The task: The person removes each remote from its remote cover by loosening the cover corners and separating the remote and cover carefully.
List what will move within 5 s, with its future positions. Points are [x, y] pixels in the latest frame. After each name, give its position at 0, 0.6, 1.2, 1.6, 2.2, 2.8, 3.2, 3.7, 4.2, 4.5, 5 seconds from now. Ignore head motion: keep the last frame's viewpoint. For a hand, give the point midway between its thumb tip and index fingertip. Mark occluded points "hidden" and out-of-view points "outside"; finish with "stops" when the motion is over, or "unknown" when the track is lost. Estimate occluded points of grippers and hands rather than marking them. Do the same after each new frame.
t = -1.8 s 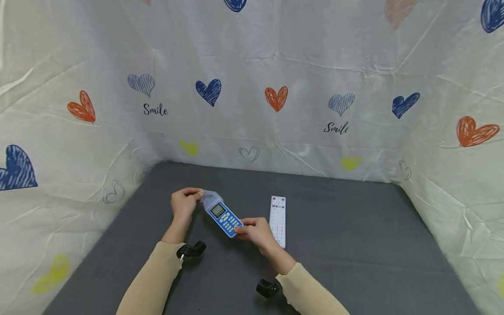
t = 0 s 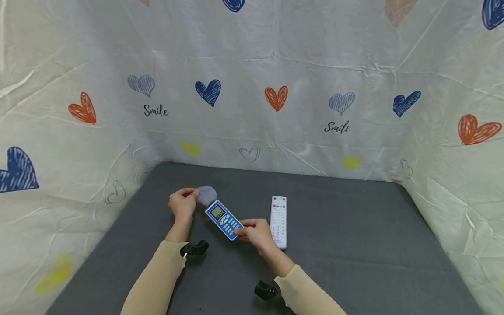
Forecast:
blue and white remote: [224, 220] [234, 215] [235, 208] [233, 212] [232, 215] stops
left hand: [182, 189] [179, 189] [187, 191] [192, 193] [190, 195] [188, 196] [200, 183] [242, 192] [254, 210] [258, 215] [259, 214]
right hand: [222, 225] [226, 223] [224, 217] [223, 219] [223, 223] [219, 222] [232, 211] [277, 202] [277, 215] [272, 217] [270, 217]

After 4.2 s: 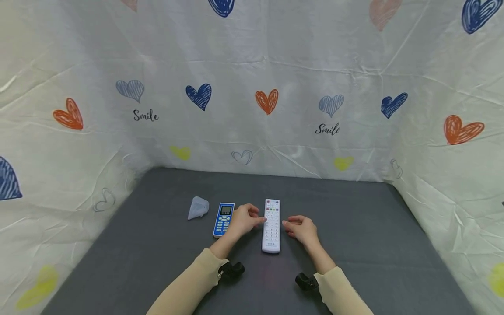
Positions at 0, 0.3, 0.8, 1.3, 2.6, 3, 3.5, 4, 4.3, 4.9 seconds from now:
long white remote: [272, 226] [271, 226] [272, 225] [275, 214] [282, 208] [281, 218] [280, 227] stops
long translucent remote cover: [272, 227] [271, 228] [272, 226] [275, 216] [282, 209] [281, 218] [280, 227] stops
left hand: [247, 213] [251, 219] [252, 218] [254, 209] [258, 203] [259, 210] [259, 218] [258, 222] [258, 223] [257, 209]
right hand: [270, 218] [265, 220] [264, 220] [266, 212] [274, 204] [273, 210] [271, 219] [270, 222] stops

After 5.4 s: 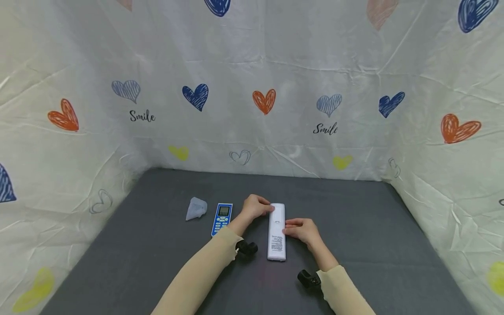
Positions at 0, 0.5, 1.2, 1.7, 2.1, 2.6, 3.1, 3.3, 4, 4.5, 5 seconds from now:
left hand: [257, 204] [259, 203] [261, 196] stops
right hand: [268, 224] [269, 224] [272, 212] [273, 205] [273, 200] [273, 198] [275, 199] stops

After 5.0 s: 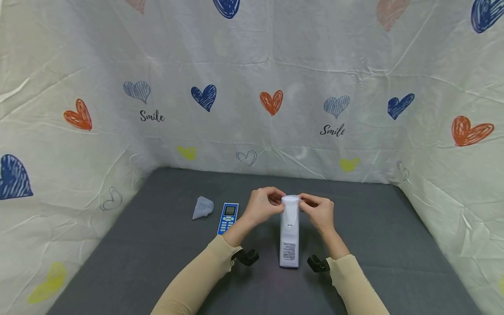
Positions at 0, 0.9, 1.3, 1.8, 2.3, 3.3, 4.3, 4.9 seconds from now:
long white remote: [290, 231] [289, 233] [291, 233] [290, 233] [288, 233] [287, 223] [292, 217] [292, 218]
long translucent remote cover: [290, 231] [289, 233] [291, 233] [290, 233] [288, 233] [287, 223] stops

